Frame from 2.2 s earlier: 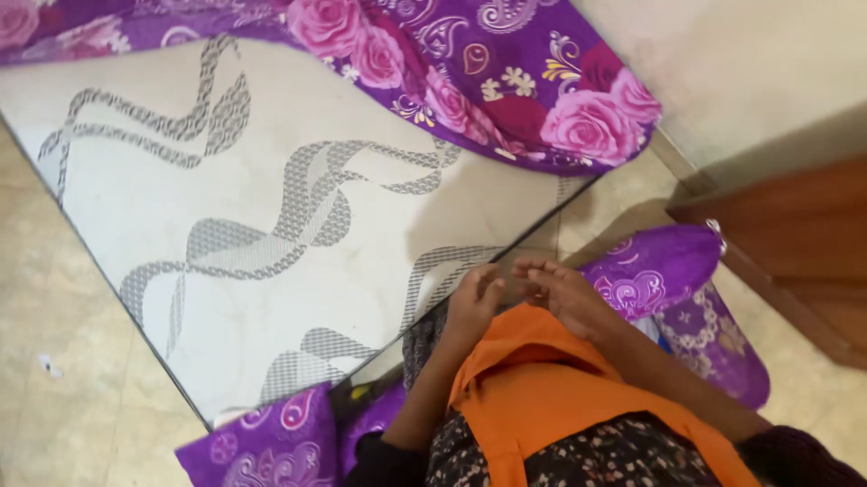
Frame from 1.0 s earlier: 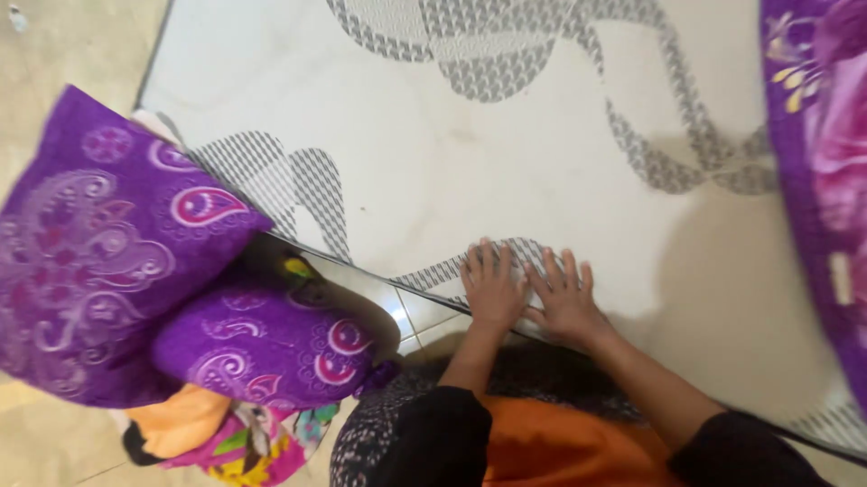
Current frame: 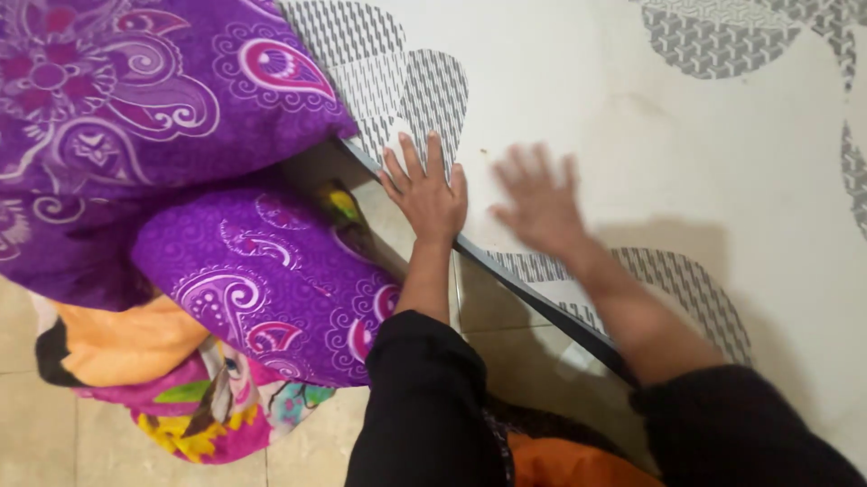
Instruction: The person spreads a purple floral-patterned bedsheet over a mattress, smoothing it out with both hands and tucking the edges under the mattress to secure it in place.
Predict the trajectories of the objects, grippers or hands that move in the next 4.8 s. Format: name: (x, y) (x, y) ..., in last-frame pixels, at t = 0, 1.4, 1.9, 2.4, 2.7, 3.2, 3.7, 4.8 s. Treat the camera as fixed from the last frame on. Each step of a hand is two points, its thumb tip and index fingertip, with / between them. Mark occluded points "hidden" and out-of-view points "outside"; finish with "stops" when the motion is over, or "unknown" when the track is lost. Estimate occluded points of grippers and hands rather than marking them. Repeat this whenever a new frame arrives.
white mattress with gray wave pattern: (650, 135) (698, 84) (754, 73) (756, 96) (678, 144) (748, 110) outside outside
left hand: (456, 170)/(430, 137) (547, 244)/(541, 258) (541, 228)/(548, 240) (567, 234)/(537, 259) (553, 256)/(540, 267) (582, 244)/(550, 247) outside outside
right hand: (492, 209)/(496, 165) (717, 381)/(750, 391) (729, 388)/(761, 404) (735, 400)/(757, 390) (709, 398)/(741, 404) (728, 379)/(749, 368) outside outside

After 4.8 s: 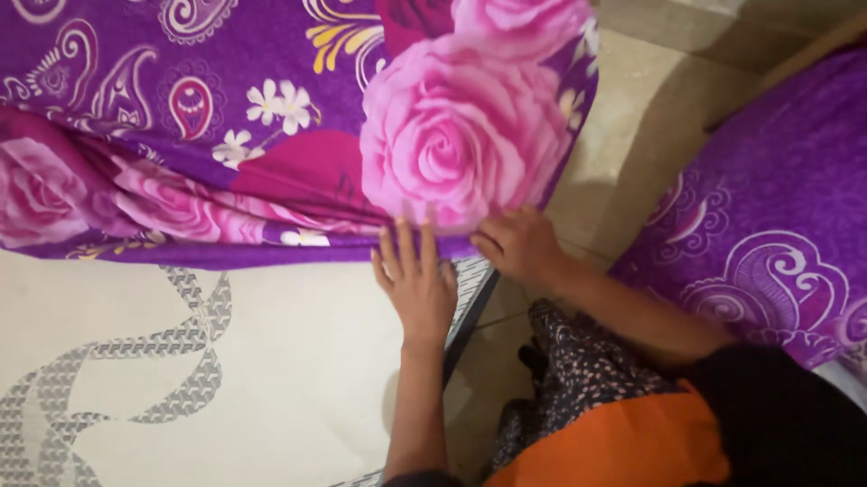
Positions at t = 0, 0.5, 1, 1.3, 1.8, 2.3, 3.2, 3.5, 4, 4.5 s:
purple floral bedsheet: (298, 115) (283, 128) (299, 137) (299, 159) (310, 169) (312, 173) (309, 164) (306, 155) (303, 144) (375, 162)
left hand: (441, 256)/(416, 221) (459, 290)/(443, 271) (526, 258)/(526, 253) (526, 258)/(527, 262) (535, 262)/(535, 246) (536, 266)/(536, 251) (533, 273)/(535, 255) (537, 276)/(538, 264) (540, 269)/(533, 279) (390, 376)/(339, 360)
right hand: (474, 237)/(485, 230) (563, 116)/(569, 106) (588, 60)/(573, 61) (577, 84)/(565, 95) (579, 71)/(555, 76) (585, 67)/(565, 76) (555, 110)/(553, 108) (551, 118)/(554, 112) (608, 63)/(621, 39) (302, 284)/(297, 260)

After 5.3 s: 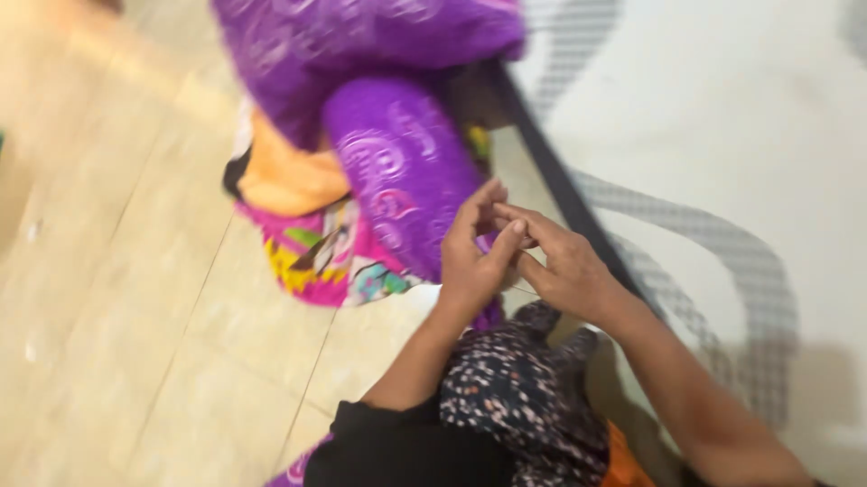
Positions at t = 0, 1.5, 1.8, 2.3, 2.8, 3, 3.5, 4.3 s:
left hand: (526, 230)/(510, 190) (835, 325)/outside outside outside outside outside outside outside
right hand: (507, 256)/(498, 205) (668, 314)/(677, 265) outside outside outside outside outside outside

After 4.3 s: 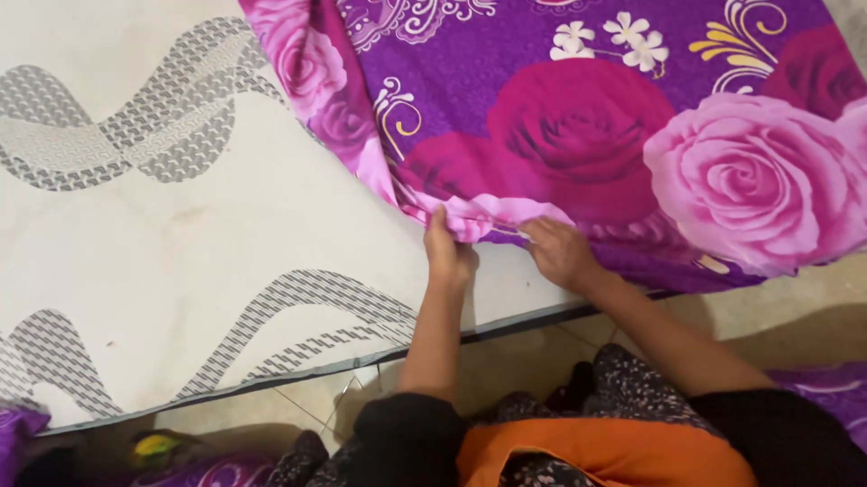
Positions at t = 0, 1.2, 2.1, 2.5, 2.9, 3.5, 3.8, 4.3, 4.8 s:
purple floral bedsheet: (569, 108) (563, 164) (573, 63) (558, 59) (535, 65) (514, 95) (501, 97) (515, 86) (519, 71)
left hand: (444, 207)/(453, 205) (436, 236)/(443, 230) (587, 188)/(568, 144) (531, 172)/(521, 138) (448, 163)/(424, 149) (433, 166)/(417, 152) (438, 173)/(424, 157) (499, 145)/(487, 120) (530, 115)/(514, 87)
right hand: (528, 244)/(521, 226) (541, 279)/(547, 265) (531, 326)/(540, 313) (542, 190)/(538, 154) (582, 87)/(575, 49) (517, 166)/(507, 139) (518, 175)/(509, 140) (576, 180)/(570, 158) (787, 95)/(809, 81)

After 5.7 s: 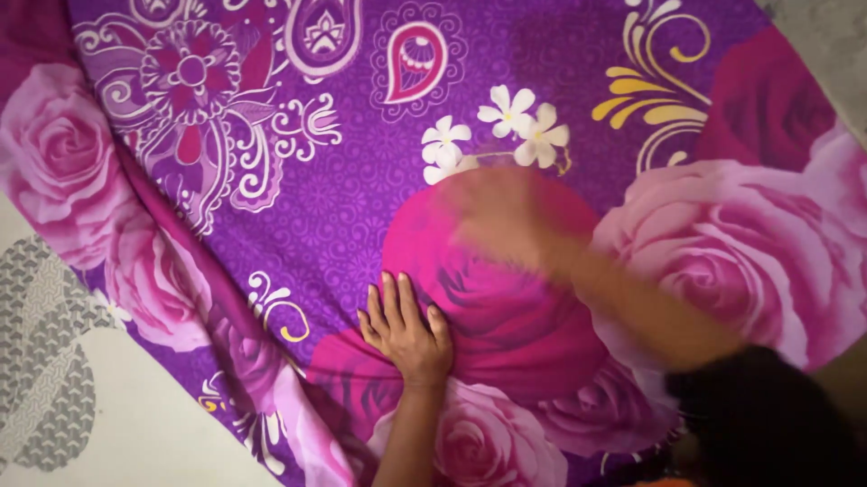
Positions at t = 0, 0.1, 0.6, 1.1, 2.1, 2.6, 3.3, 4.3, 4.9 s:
purple floral bedsheet: (393, 203) (393, 213) (389, 206) (322, 69) (342, 104) (360, 112) (392, 130) (392, 130) (380, 216)
left hand: (431, 306)/(399, 277) (435, 307)/(403, 278) (518, 194)/(495, 160) (484, 179)/(464, 145) (478, 179)/(461, 151) (485, 182)/(462, 149) (466, 154)/(432, 120) (359, 425)/(303, 414) (314, 473)/(279, 463)
right hand: (460, 240)/(442, 207) (419, 283)/(393, 252) (550, 164)/(570, 117) (600, 15)/outside (515, 95)/(512, 69) (508, 6)/outside (725, 192)/(766, 141) (530, 352)/(537, 298) (296, 437)/(276, 394)

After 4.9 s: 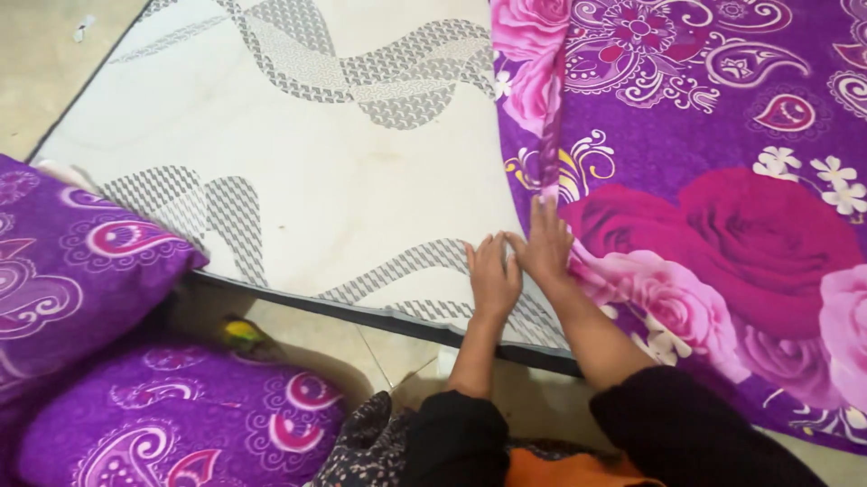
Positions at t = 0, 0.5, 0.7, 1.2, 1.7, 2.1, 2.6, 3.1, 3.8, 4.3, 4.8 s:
purple floral bedsheet: (691, 162) (702, 176) (715, 163) (702, 163) (667, 179) (671, 186) (658, 186) (656, 189) (657, 192) (668, 188) (665, 174)
left hand: (511, 259)/(499, 233) (501, 240)/(485, 228) (498, 218)/(509, 215) (461, 172)/(476, 167) (420, 216)/(445, 217) (422, 224)/(432, 218) (457, 247)/(449, 255) (431, 238)/(435, 248) (417, 246)/(393, 252) (464, 208)/(403, 186) (613, 267)/(622, 226)
right hand: (507, 235)/(534, 197) (550, 204)/(558, 205) (537, 211)/(541, 206) (531, 236)/(518, 236) (491, 262)/(485, 252) (479, 321)/(473, 245) (495, 304)/(473, 263) (501, 323)/(500, 307) (521, 325)/(509, 304) (506, 345)/(505, 335) (623, 276)/(613, 260)

